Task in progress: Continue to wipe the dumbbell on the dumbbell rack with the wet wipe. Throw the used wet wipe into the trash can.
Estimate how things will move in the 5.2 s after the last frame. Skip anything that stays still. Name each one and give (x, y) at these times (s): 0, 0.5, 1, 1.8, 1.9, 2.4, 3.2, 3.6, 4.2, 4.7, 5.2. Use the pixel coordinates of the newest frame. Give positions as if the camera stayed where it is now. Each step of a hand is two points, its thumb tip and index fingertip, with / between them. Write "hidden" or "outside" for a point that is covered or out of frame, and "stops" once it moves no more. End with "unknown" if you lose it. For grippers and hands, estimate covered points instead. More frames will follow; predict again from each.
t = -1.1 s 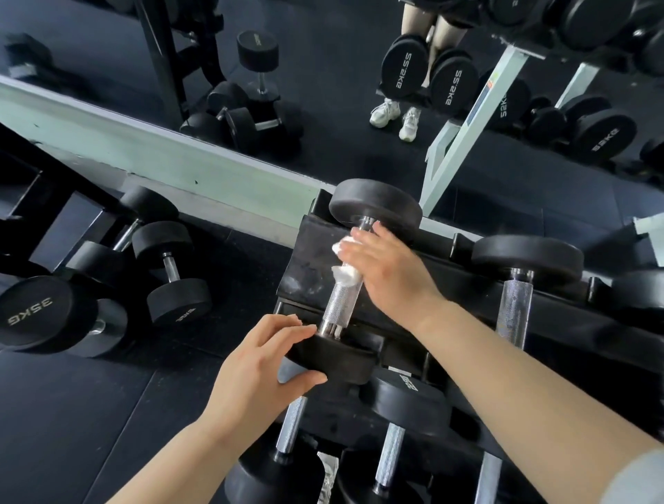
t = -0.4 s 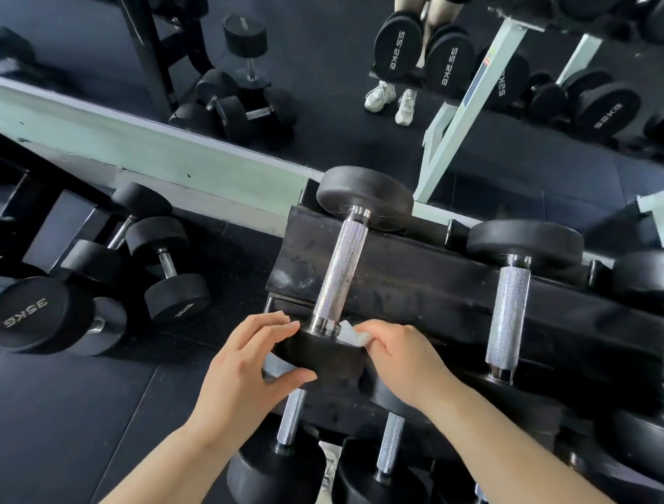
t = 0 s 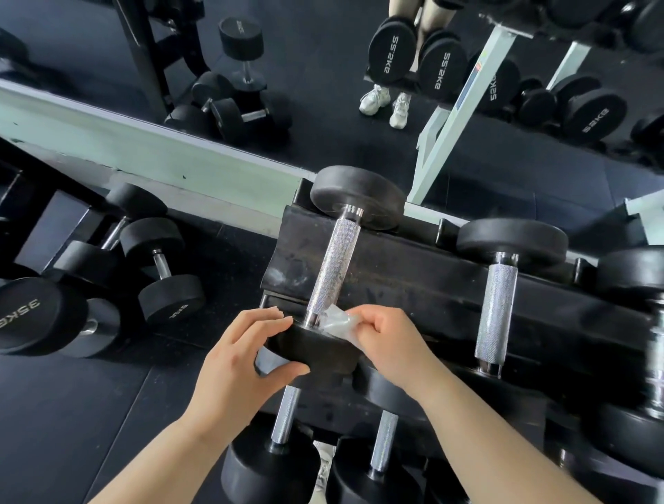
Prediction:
white wet wipe: (339, 324) (386, 297) (322, 210) (314, 216) (323, 213) (354, 249) (325, 266) (381, 305) (378, 473) outside outside
left hand: (306, 363)/(294, 318) (309, 371)/(295, 324) (307, 367)/(293, 321) (302, 364)/(295, 320) (302, 365)/(295, 318) (306, 366)/(295, 320) (307, 366)/(294, 320) (314, 339)/(311, 303) (356, 409)/(379, 445) outside outside
right hand: (349, 318)/(327, 322) (386, 266)/(358, 291) (339, 229)/(329, 233) (334, 238)/(324, 235) (345, 235)/(336, 237) (360, 269)/(354, 252) (343, 257)/(333, 258) (413, 296)/(387, 299) (408, 464)/(396, 475) outside outside

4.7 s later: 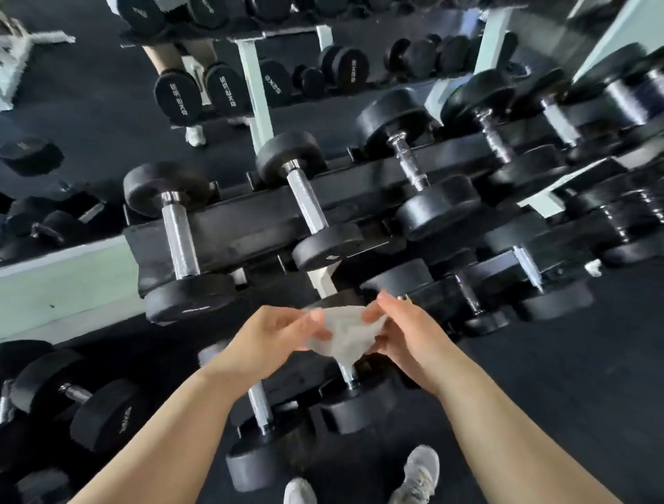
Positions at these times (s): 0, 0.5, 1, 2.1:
white wet wipe: (347, 333) (654, 347) outside outside
left hand: (339, 321)/(339, 339) (646, 332)/outside outside outside
right hand: (365, 300)/(362, 321) (627, 359)/(638, 358) outside outside

